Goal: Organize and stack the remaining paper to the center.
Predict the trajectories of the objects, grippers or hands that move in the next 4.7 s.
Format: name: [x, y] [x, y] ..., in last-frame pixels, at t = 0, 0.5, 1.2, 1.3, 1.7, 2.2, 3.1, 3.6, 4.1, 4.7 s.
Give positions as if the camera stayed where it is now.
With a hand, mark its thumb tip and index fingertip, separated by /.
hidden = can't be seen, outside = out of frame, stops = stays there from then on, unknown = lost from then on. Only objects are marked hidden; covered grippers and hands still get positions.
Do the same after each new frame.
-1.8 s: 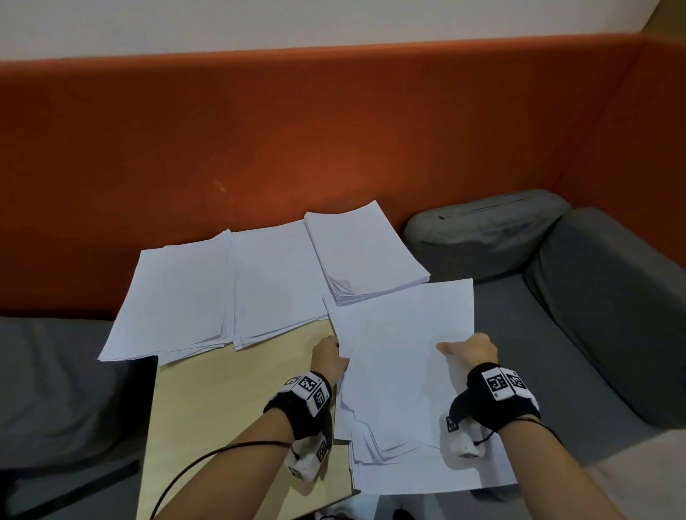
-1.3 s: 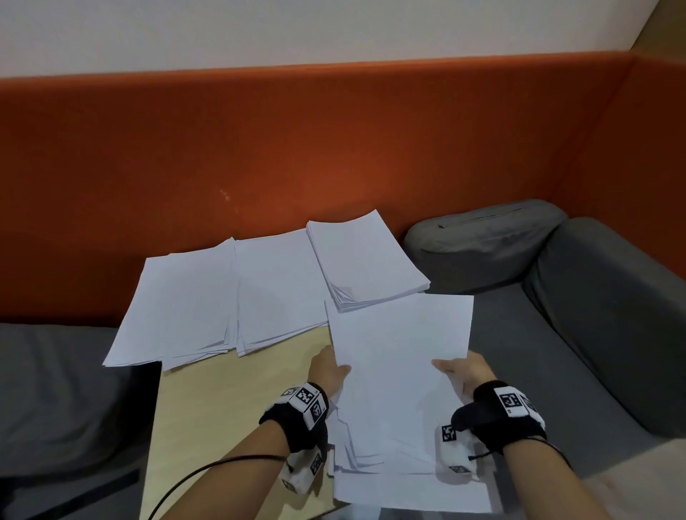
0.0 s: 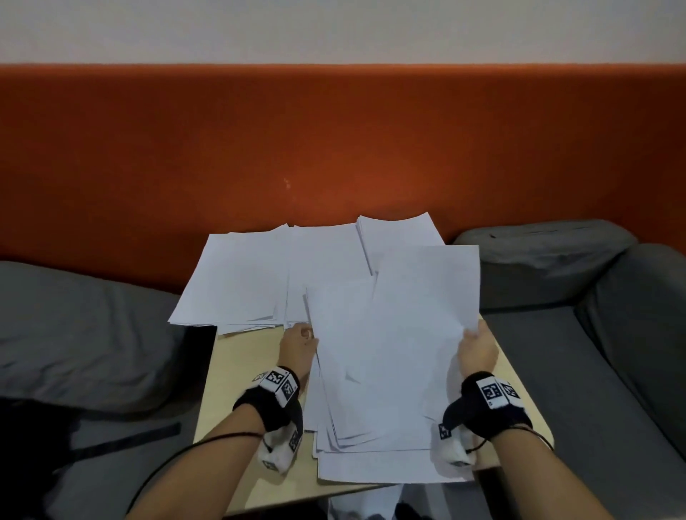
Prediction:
sheaf of white paper: [407, 335] [389, 306] [413, 270] [415, 269] [415, 280] [382, 336] [415, 324] [409, 334] [391, 336] [386, 344]
left hand: [314, 341]/[314, 331] [351, 309]/[341, 290] [341, 337]/[347, 335] [341, 338]/[336, 343] [343, 300]/[356, 304] [327, 349]/[328, 352] [329, 346]/[332, 333] [336, 384]/[334, 372] [324, 364]/[325, 373] [339, 378]/[340, 355]
right hand: [474, 337]/[469, 330] [444, 307]/[435, 302] [441, 289]/[439, 283] [446, 287]/[442, 281] [447, 300]/[447, 292] [430, 353]/[440, 340] [482, 349]/[480, 348] [476, 355]/[470, 352] [442, 354]/[442, 353] [434, 358]/[441, 358]

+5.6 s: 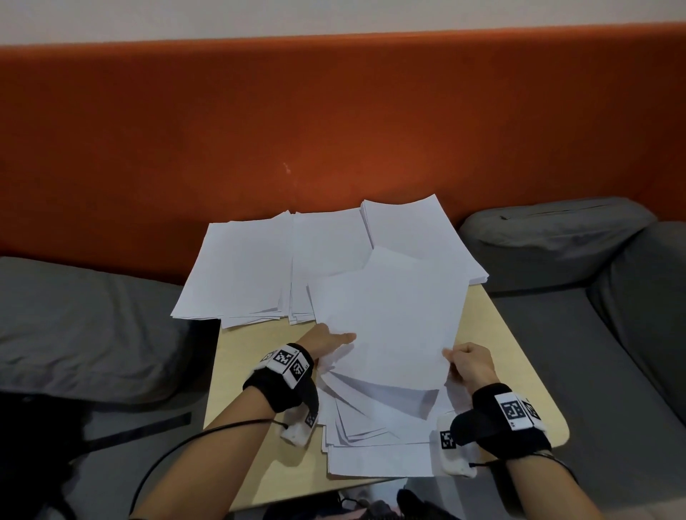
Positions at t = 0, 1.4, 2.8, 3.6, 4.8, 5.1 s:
sheaf of white paper: [397, 322] [391, 335] [380, 275] [436, 343] [419, 375] [420, 374]
left hand: [355, 334]/[336, 344] [338, 345]/[336, 347] [344, 283]/[339, 272] [311, 341]/[316, 331] [334, 321]/[315, 318] [337, 319]/[323, 315]
right hand: [442, 354]/[447, 358] [438, 361]/[445, 364] [421, 299]/[422, 292] [469, 325]/[473, 317] [446, 355]/[452, 355] [447, 356]/[453, 355]

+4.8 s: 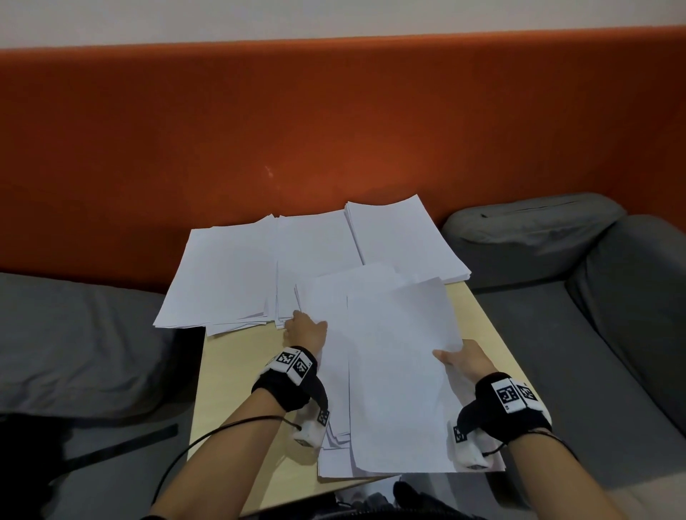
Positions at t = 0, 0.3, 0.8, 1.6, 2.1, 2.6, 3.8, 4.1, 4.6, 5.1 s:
sheaf of white paper: [407, 373] [408, 372] [401, 317] [398, 291] [412, 284] [385, 267] [401, 332] stops
left hand: [321, 323]/[302, 321] [323, 321]/[310, 318] [314, 303]/[323, 300] [333, 332]/[337, 318] [320, 316]/[337, 331] [327, 267]/[322, 252] [307, 349]/[312, 338] [313, 357]/[324, 344] [325, 373]/[321, 357] [319, 346]/[314, 336]
right hand: [433, 352]/[438, 352] [434, 352]/[440, 351] [459, 318]/[462, 313] [436, 287]/[445, 275] [454, 286]/[459, 273] [427, 267]/[431, 254] [437, 339]/[441, 336] stops

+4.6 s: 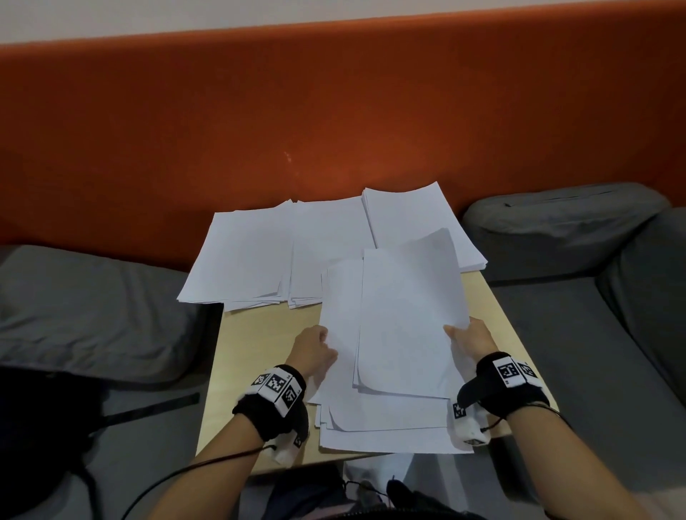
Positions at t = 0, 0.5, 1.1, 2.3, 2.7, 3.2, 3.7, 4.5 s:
sheaf of white paper: [409, 316] [411, 318] [413, 318] [415, 317] [412, 322] [391, 325] [394, 230] [410, 304]
left hand: [333, 352]/[330, 338] [328, 327]/[323, 316] [333, 313]/[325, 305] [325, 307]/[328, 296] [343, 298]/[339, 291] [354, 303]/[349, 301] [343, 233]/[349, 218] [318, 306]/[324, 303]
right hand: [447, 328]/[451, 325] [446, 328]/[450, 327] [446, 330]/[450, 329] [447, 330]/[450, 331] [444, 329]/[445, 328] [424, 334]/[427, 331] [433, 257]/[431, 250] [437, 308]/[439, 307]

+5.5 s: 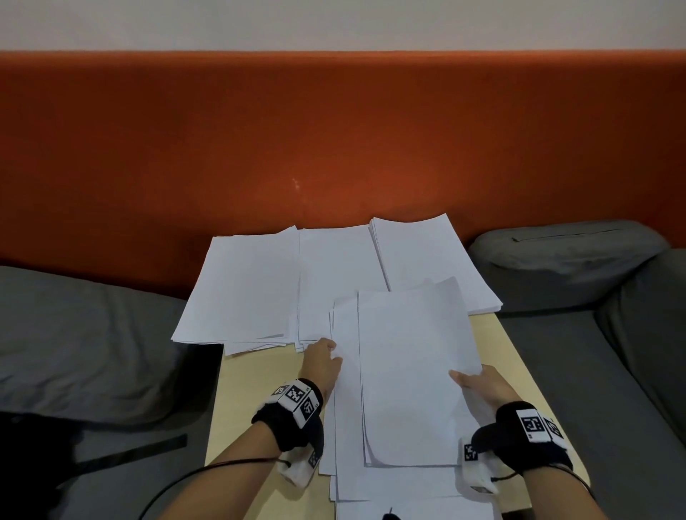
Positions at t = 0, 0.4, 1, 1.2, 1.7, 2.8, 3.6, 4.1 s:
sheaf of white paper: [416, 370] [416, 371] [415, 369] [416, 369] [407, 344] [409, 349] [418, 366] [412, 336]
left hand: [336, 356]/[333, 345] [345, 357]/[335, 343] [345, 353]/[331, 340] [350, 351]/[337, 338] [373, 336]/[370, 310] [340, 339]/[331, 332] [342, 349]/[349, 354] [342, 321]/[352, 316]
right hand: [451, 374]/[453, 374] [450, 373]/[454, 374] [451, 373]/[455, 374] [449, 371]/[455, 374] [436, 352]/[440, 345] [442, 325]/[443, 328] [453, 354]/[452, 354] [447, 329]/[443, 328]

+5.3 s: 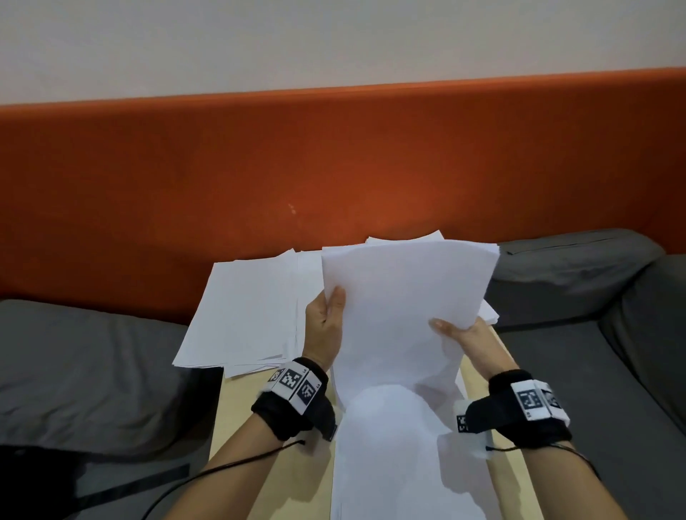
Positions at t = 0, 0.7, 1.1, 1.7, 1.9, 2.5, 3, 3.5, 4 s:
sheaf of white paper: [402, 316] [416, 395] [416, 395] [417, 396] [417, 395] [418, 396] [419, 395] [422, 381] [412, 370]
left hand: [336, 286]/[353, 289] [351, 367]/[336, 355] [348, 369]/[337, 364] [358, 372]/[332, 353] [359, 375]/[335, 357] [357, 374]/[336, 358] [345, 370]/[337, 361] [322, 356]/[324, 340] [338, 344]/[338, 354]
right hand: [431, 317]/[432, 307] [450, 377]/[453, 380] [450, 377]/[454, 380] [450, 378]/[451, 381] [449, 379]/[452, 381] [449, 378]/[451, 382] [454, 379]/[454, 381] [458, 371]/[456, 373] [449, 365]/[449, 365]

